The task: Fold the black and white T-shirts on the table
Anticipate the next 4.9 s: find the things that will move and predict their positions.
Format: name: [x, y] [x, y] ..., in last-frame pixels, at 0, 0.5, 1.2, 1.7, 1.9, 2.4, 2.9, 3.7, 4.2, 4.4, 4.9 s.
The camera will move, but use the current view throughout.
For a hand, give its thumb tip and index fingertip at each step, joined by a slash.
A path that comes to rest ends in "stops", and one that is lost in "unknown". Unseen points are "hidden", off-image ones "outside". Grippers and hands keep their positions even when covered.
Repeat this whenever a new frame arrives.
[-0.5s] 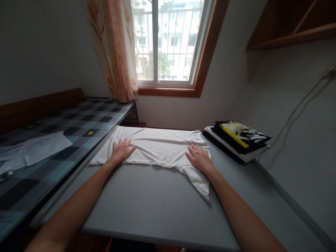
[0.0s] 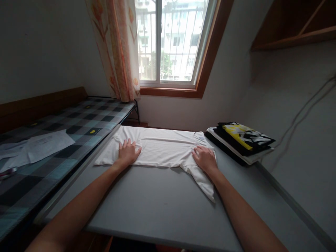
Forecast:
white T-shirt: [162, 148] [162, 145] [161, 143] [161, 144] [161, 143] stops
left hand: [141, 148]/[136, 143] [141, 147]/[138, 141] [143, 148]/[141, 142] [143, 147]/[141, 146] [144, 148]/[142, 143] [146, 150]/[145, 146] [154, 156]/[157, 151] [186, 157]/[189, 154] [190, 163]/[192, 163] [185, 152]/[187, 152] [187, 152]/[188, 148]
right hand: [193, 151]/[193, 150] [190, 153]/[189, 149] [192, 153]/[193, 148] [193, 150]/[195, 154] [192, 151]/[191, 150] [189, 152]/[191, 152] [187, 153]/[188, 156] [195, 145]/[190, 150] [195, 147]/[191, 152] [194, 158]/[191, 157] [199, 154]/[200, 158]

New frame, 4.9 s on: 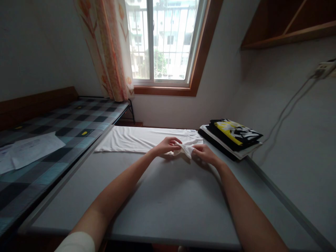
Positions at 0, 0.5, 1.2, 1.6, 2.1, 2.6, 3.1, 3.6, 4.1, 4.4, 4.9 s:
left hand: [180, 149]/[181, 146] [172, 143]/[173, 134] [171, 149]/[174, 145] [170, 146]/[172, 145] [174, 151]/[179, 148] [173, 147]/[174, 144] [175, 149]/[175, 143] [173, 146]/[171, 144] stops
right hand: [192, 151]/[194, 155] [197, 144]/[195, 143] [183, 151]/[182, 149] [185, 149]/[183, 150] [193, 147]/[191, 146] [195, 149]/[195, 149] [190, 149]/[189, 147] [191, 147]/[190, 143] [193, 146]/[192, 145] [178, 143]/[179, 140] [184, 143]/[183, 139]

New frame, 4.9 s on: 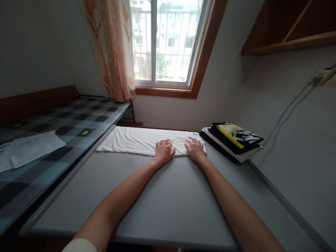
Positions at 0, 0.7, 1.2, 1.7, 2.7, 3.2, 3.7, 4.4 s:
left hand: [175, 149]/[174, 145] [180, 155]/[180, 157] [180, 156]/[180, 156] [180, 155]/[180, 155] [178, 152]/[179, 153] [178, 152]/[178, 153] [178, 153]/[177, 153] [177, 154]/[176, 155]
right hand: [186, 144]/[185, 140] [201, 149]/[202, 151] [203, 150]/[203, 151] [191, 151]/[190, 151] [186, 153]/[183, 153] [202, 152]/[198, 151] [204, 152]/[199, 149] [200, 152]/[198, 147]

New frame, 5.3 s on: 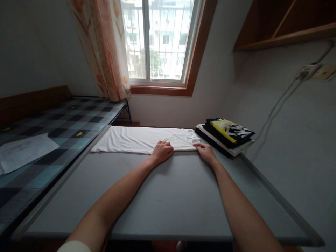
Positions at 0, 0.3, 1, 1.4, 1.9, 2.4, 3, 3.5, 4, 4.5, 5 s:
white T-shirt: [150, 140] [150, 140] [149, 140] [150, 139] [153, 140] [151, 140] [144, 157] [146, 148] stops
left hand: [173, 151]/[171, 153] [174, 151]/[171, 153] [174, 150]/[172, 153] [171, 151]/[171, 150] [118, 148]/[121, 148] [91, 151]/[99, 152] [53, 183]/[53, 186] [94, 143]/[92, 144] [96, 143]/[96, 144] [122, 146]/[123, 144] [163, 148]/[163, 149]

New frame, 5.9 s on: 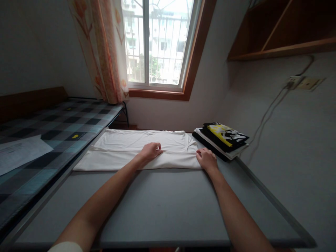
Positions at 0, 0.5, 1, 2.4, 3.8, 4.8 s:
white T-shirt: [144, 150] [146, 150] [148, 149] [150, 157] [149, 160] [147, 161]
left hand: [162, 151]/[160, 150] [143, 152]/[141, 151] [116, 149]/[113, 150] [126, 150]/[126, 147] [130, 152]/[131, 146] [169, 142]/[168, 137]
right hand: [198, 153]/[197, 153] [187, 154]/[186, 153] [188, 154]/[186, 152] [187, 159]/[188, 156] [176, 124]/[175, 125] [185, 141]/[185, 140]

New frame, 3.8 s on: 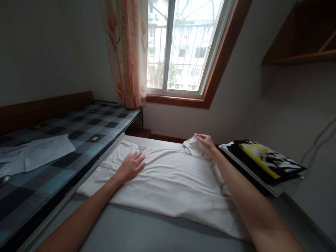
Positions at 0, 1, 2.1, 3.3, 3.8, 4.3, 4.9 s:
left hand: [144, 164]/[145, 157] [188, 158]/[186, 152] [191, 162]/[189, 153] [125, 144]/[129, 144] [124, 137]/[126, 138] [105, 163]/[109, 165] [107, 167]/[105, 168]
right hand: [197, 137]/[195, 137] [208, 159]/[207, 157] [205, 169]/[201, 160] [211, 158]/[208, 156] [212, 151]/[210, 151] [229, 187]/[224, 186] [229, 191]/[226, 190]

